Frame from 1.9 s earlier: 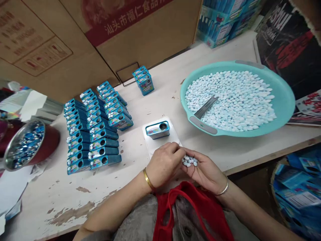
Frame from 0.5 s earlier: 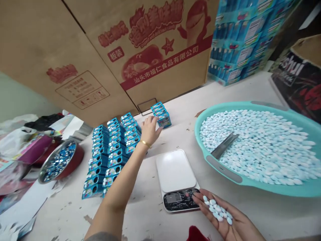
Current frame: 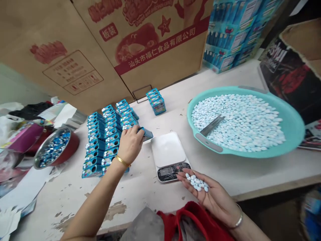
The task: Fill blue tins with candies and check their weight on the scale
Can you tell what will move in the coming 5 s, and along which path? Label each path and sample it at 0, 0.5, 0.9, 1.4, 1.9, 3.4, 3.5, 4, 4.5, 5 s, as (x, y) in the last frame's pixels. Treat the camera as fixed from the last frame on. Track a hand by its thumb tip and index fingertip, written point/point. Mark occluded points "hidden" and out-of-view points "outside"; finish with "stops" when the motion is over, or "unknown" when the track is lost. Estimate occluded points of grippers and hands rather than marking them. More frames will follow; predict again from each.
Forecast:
blue candy tin: (144, 135) (168, 142) (170, 141) (170, 141) (170, 141) (170, 141) (170, 141) (170, 141) (162, 107) (163, 108)
handful of white-blue candies: (197, 182) (202, 185) (210, 194) (201, 184) (196, 175) (199, 176) (197, 176) (197, 180) (197, 176) (199, 181)
left hand: (146, 137)/(145, 137) (186, 159)/(185, 149) (205, 195)/(204, 190) (195, 180)/(195, 178) (173, 138)/(175, 137) (171, 138)/(172, 137) (175, 144)/(177, 143) (169, 151)/(168, 139) (164, 112)/(162, 104) (142, 122)/(139, 117)
right hand: (191, 173)/(183, 170) (198, 174)/(191, 171) (199, 179)/(197, 177) (194, 173)/(191, 170) (193, 165)/(184, 163) (196, 166)/(189, 164) (195, 166)/(187, 165) (193, 170)/(192, 171) (191, 168)/(191, 169) (194, 175)/(194, 171)

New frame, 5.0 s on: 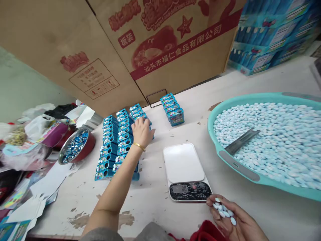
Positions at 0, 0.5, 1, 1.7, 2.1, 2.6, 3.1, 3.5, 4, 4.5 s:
blue candy tin: (145, 133) (178, 155) (190, 161) (190, 161) (190, 161) (190, 161) (244, 116) (250, 116) (194, 141) (183, 157)
handful of white-blue candies: (224, 211) (225, 221) (241, 234) (237, 237) (224, 203) (222, 194) (264, 137) (272, 133) (259, 161) (231, 205)
left hand: (156, 129)/(153, 123) (178, 155)/(175, 152) (232, 231)/(233, 213) (230, 235)/(227, 228) (195, 158)/(198, 156) (190, 170)/(178, 146) (235, 126)/(253, 116) (243, 126)/(263, 118) (197, 149)/(189, 137) (194, 183)/(184, 162)
right hand: (216, 201)/(216, 195) (220, 212)/(213, 203) (233, 208)/(223, 205) (224, 215)/(223, 213) (219, 187)/(207, 182) (217, 180)/(211, 175) (273, 125)/(274, 122) (274, 119)/(278, 115) (265, 150)/(257, 141) (229, 190)/(220, 181)

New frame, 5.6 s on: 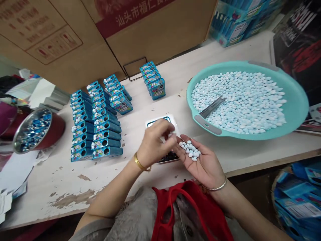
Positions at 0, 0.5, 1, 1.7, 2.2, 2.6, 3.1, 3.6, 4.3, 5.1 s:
blue candy tin: (160, 124) (160, 124) (160, 124) (160, 124) (156, 93) (159, 93) stops
blue candy tin: (122, 104) (122, 104) (122, 104) (122, 104) (122, 104) (120, 104) (163, 126) (162, 125) (162, 125) (159, 98)
handful of white-blue candies: (190, 150) (202, 163) (204, 177) (195, 167) (198, 165) (193, 168) (200, 175) (205, 176) (199, 172) (191, 158)
left hand: (174, 135)/(176, 136) (194, 160)/(196, 151) (198, 173)/(199, 171) (167, 138)/(161, 120) (156, 95)/(154, 85) (122, 106)/(121, 104) (165, 126)/(162, 125) (200, 177)/(201, 167) (194, 172)/(193, 169) (161, 101)/(159, 90)
right hand: (190, 141)/(184, 136) (197, 153)/(190, 145) (199, 164)/(195, 160) (191, 160)/(186, 154) (193, 157)/(189, 151) (189, 161)/(184, 154) (196, 164)/(189, 158) (201, 161)/(192, 156) (192, 159)/(187, 155) (187, 148)/(182, 145)

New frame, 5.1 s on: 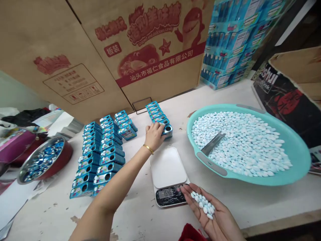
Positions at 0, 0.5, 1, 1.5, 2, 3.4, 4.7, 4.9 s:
blue candy tin: (127, 131) (129, 130) (161, 152) (170, 141) stops
blue candy tin: (125, 124) (125, 124) (125, 124) (125, 124) (125, 124) (125, 124) (130, 127) (133, 129)
handful of white-blue candies: (203, 204) (207, 208) (221, 205) (225, 198) (219, 207) (212, 212) (216, 203) (219, 203)
left hand: (167, 135)/(165, 126) (130, 133)/(129, 129) (161, 154)/(157, 154) (175, 150)/(169, 144) (162, 153)/(165, 148) (179, 169)/(179, 166) (133, 126)/(132, 124) (135, 131)/(135, 130)
right hand: (197, 191)/(191, 185) (199, 196)/(194, 187) (219, 195)/(212, 186) (222, 188)/(215, 180) (217, 196)/(209, 187) (208, 198)/(199, 191) (210, 194)/(205, 184) (212, 192)/(208, 183)

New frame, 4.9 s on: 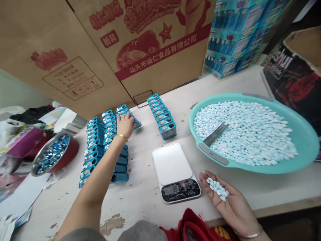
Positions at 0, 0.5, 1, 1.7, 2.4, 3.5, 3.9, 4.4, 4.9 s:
blue candy tin: (133, 122) (178, 158) (167, 172) (167, 172) (167, 172) (167, 172) (167, 172) (171, 152) (171, 140)
handful of white-blue candies: (218, 189) (222, 191) (212, 184) (207, 199) (204, 204) (224, 205) (216, 204) (212, 198) (212, 194)
left hand: (135, 124)/(135, 123) (183, 161)/(177, 156) (163, 140)/(164, 147) (171, 193)/(173, 182) (196, 203)/(198, 204) (151, 177)/(153, 172) (162, 186)/(163, 174) (172, 158)/(171, 147) (154, 124)/(149, 117)
right hand: (212, 179)/(208, 171) (219, 182)/(214, 175) (209, 175)/(206, 171) (204, 189)/(197, 184) (198, 188)/(192, 184) (221, 194)/(212, 184) (211, 193)/(203, 184) (206, 187)/(201, 181) (204, 187)/(201, 177)

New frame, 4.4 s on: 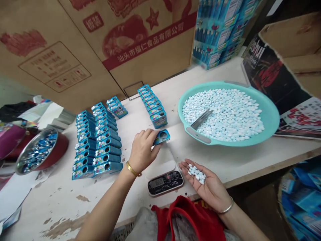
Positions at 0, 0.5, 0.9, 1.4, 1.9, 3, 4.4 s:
blue candy tin: (160, 137) (161, 129) stops
blue candy tin: (118, 110) (118, 110) (119, 110) (158, 152) (155, 154) (155, 146) (159, 139)
handful of white-blue candies: (197, 174) (197, 171) (196, 167) (197, 178) (203, 205) (188, 163) (222, 132)
left hand: (161, 143)/(160, 133) (144, 114)/(139, 108) (120, 111)/(119, 110) (159, 154)/(156, 151) (198, 207)/(196, 197) (158, 150)/(152, 144) (160, 147)/(154, 139)
right hand: (192, 166)/(187, 161) (190, 166)/(188, 159) (190, 161)/(187, 155) (193, 169)/(187, 164) (193, 189)/(189, 187) (189, 150)/(184, 145) (224, 123)/(223, 117)

